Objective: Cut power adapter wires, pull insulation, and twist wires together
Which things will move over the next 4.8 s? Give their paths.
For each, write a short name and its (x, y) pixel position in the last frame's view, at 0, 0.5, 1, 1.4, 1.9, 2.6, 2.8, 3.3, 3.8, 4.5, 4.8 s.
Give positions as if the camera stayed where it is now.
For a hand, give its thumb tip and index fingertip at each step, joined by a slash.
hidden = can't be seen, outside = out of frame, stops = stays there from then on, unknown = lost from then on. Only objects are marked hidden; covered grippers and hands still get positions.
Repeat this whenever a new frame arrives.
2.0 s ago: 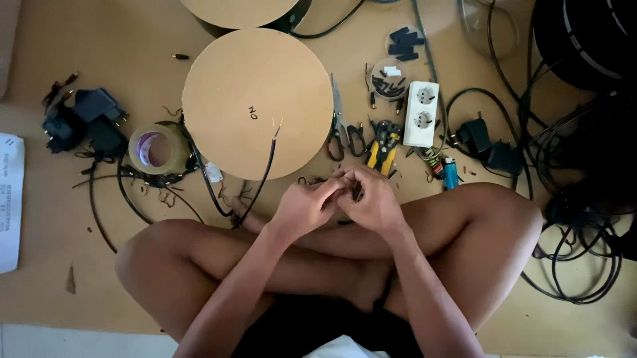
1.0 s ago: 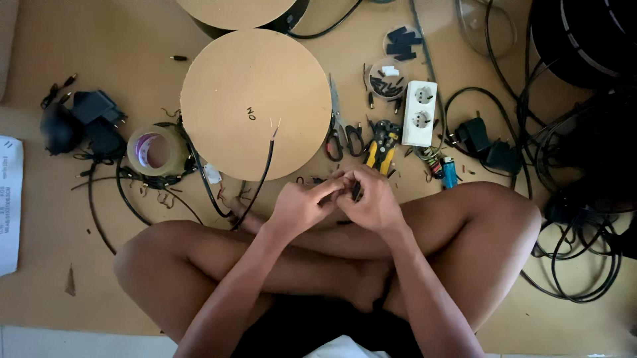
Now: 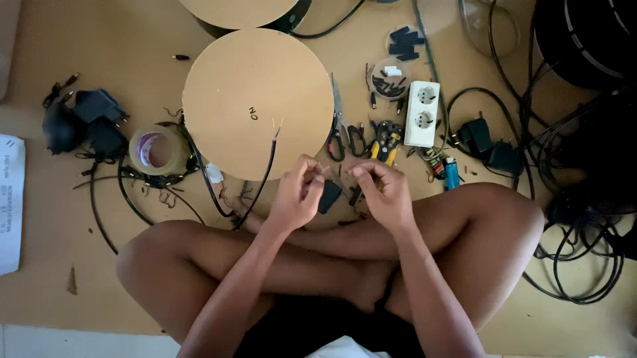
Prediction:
left hand: (318, 176)/(321, 175) (317, 177)/(321, 182) (318, 176)/(324, 180) (313, 174)/(321, 178) (317, 174)/(324, 179) (326, 179)/(329, 179) (325, 175)/(330, 177) (334, 178)/(339, 185) (330, 177)/(331, 177) (334, 180)/(336, 182) (332, 180)/(337, 181)
right hand: (360, 167)/(352, 176) (359, 168)/(351, 177) (359, 173)/(352, 178) (357, 173)/(352, 177) (360, 172)/(353, 179) (339, 178)/(338, 176) (340, 176)/(337, 176) (342, 172)/(338, 172) (346, 177)/(340, 173) (341, 188)/(345, 183) (347, 189)/(350, 187)

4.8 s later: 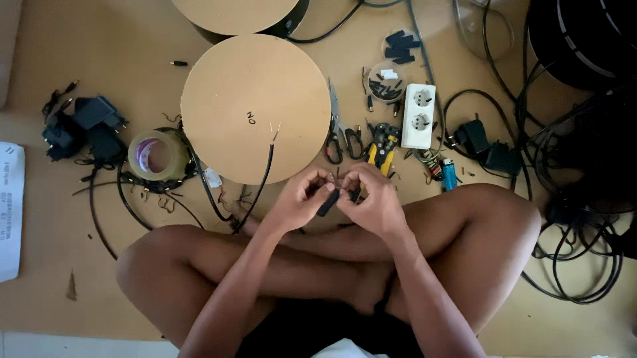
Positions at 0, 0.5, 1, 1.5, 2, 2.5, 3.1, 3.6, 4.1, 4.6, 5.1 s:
left hand: (330, 183)/(334, 184) (335, 187)/(337, 186) (338, 194)/(340, 188) (337, 196)/(338, 191) (334, 195)/(339, 191) (324, 181)/(327, 177) (319, 175)/(325, 177) (324, 176)/(329, 179) (325, 176)/(327, 178) (327, 178)/(330, 180) (322, 173)/(325, 180)
right hand: (345, 192)/(347, 190) (345, 192)/(347, 189) (344, 193)/(350, 195) (341, 192)/(350, 198) (340, 193)/(350, 197) (362, 183)/(365, 184) (341, 185)/(339, 166) (339, 177)/(343, 182) (342, 176)/(345, 170) (336, 177)/(342, 184) (337, 183)/(338, 172)

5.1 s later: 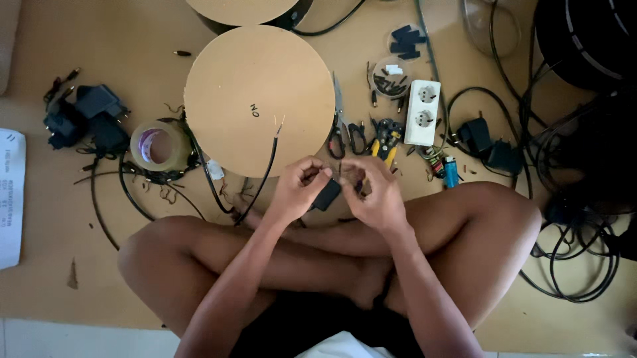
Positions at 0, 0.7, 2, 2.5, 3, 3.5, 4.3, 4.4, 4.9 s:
left hand: (326, 167)/(329, 174) (330, 174)/(331, 180) (341, 185)/(339, 194) (336, 184)/(338, 191) (340, 184)/(339, 189) (335, 183)/(337, 189) (332, 178)/(335, 178) (332, 178)/(335, 178) (330, 173)/(333, 174)
right hand: (342, 178)/(343, 167) (346, 171)/(353, 185) (343, 182)/(361, 172) (361, 163)/(352, 157) (347, 175)/(344, 174) (354, 169)/(359, 186) (348, 173)/(350, 182) (350, 173)/(350, 185) (342, 181)/(342, 170)

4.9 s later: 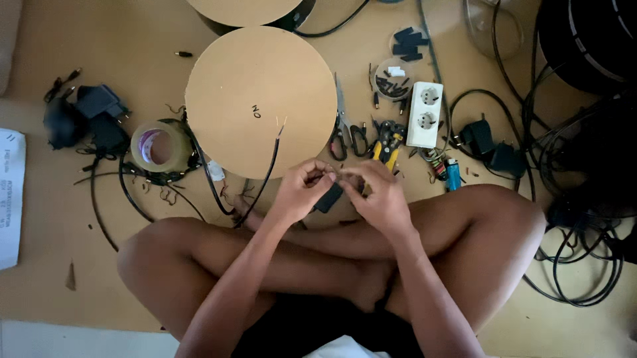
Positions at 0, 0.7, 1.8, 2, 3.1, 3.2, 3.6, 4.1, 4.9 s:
right hand: (344, 183)/(344, 172) (353, 174)/(349, 187) (345, 175)/(350, 184) (346, 177)/(351, 185) (358, 172)/(355, 189) (361, 173)/(356, 185) (341, 180)/(341, 175) (346, 178)/(345, 177) (352, 175)/(349, 177)

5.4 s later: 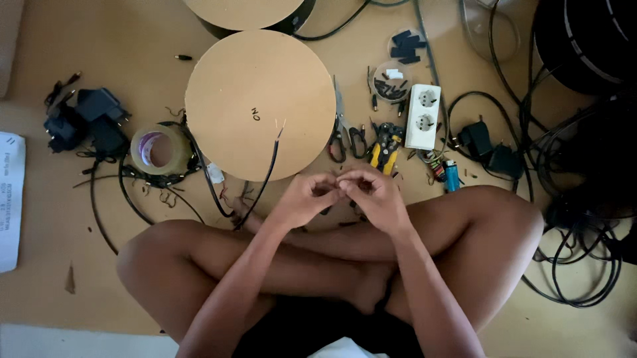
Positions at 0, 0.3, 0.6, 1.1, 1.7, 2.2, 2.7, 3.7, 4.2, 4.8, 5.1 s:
left hand: (342, 193)/(343, 194) (338, 189)/(344, 194) (336, 188)/(341, 185) (337, 184)/(341, 185) (329, 173)/(334, 175) (337, 181)/(342, 181) (338, 182)/(341, 180) (338, 186)/(336, 184) (338, 178)/(335, 174) (295, 157)/(301, 151) (267, 156)/(257, 139)
right hand: (343, 179)/(338, 176) (342, 179)/(340, 178) (343, 177)/(341, 176) (346, 175)/(342, 175) (340, 182)/(340, 161) (338, 178)/(334, 172) (342, 178)/(339, 178) (350, 174)/(345, 174) (334, 192)/(325, 183) (341, 176)/(344, 174) (354, 174)/(356, 175)

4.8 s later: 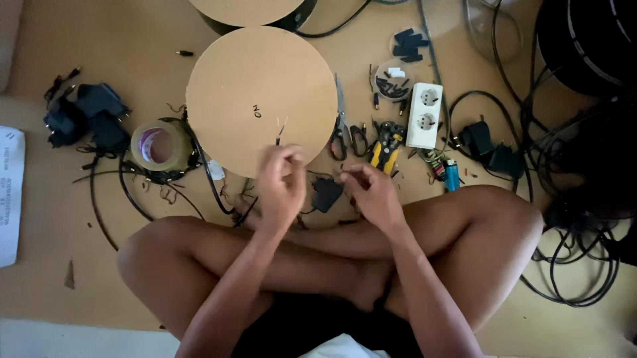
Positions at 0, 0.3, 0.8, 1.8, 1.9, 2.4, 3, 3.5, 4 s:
thick black cable with stripped ends: (273, 161) (272, 162) (291, 162) (284, 151) (279, 148) (318, 180) (287, 151) (319, 172) (313, 168)
black heat-shrink tube piece: hidden hidden hidden hidden hidden hidden hidden (423, 41) (387, 87)
left hand: (296, 155)/(303, 149) (268, 153)/(258, 137) (300, 152)/(305, 150) (312, 142)/(320, 144) (299, 144)/(307, 147) (342, 175)/(341, 165) (306, 145)/(302, 146) (339, 161)/(345, 165) (328, 161)/(327, 167)
right hand: (342, 174)/(345, 173) (355, 173)/(357, 173) (401, 141)/(404, 136) (420, 64)/(418, 41) (418, 64)/(417, 42) (418, 61)/(416, 47) (425, 55)/(423, 49) (423, 49)/(429, 45) (381, 94)/(382, 94)

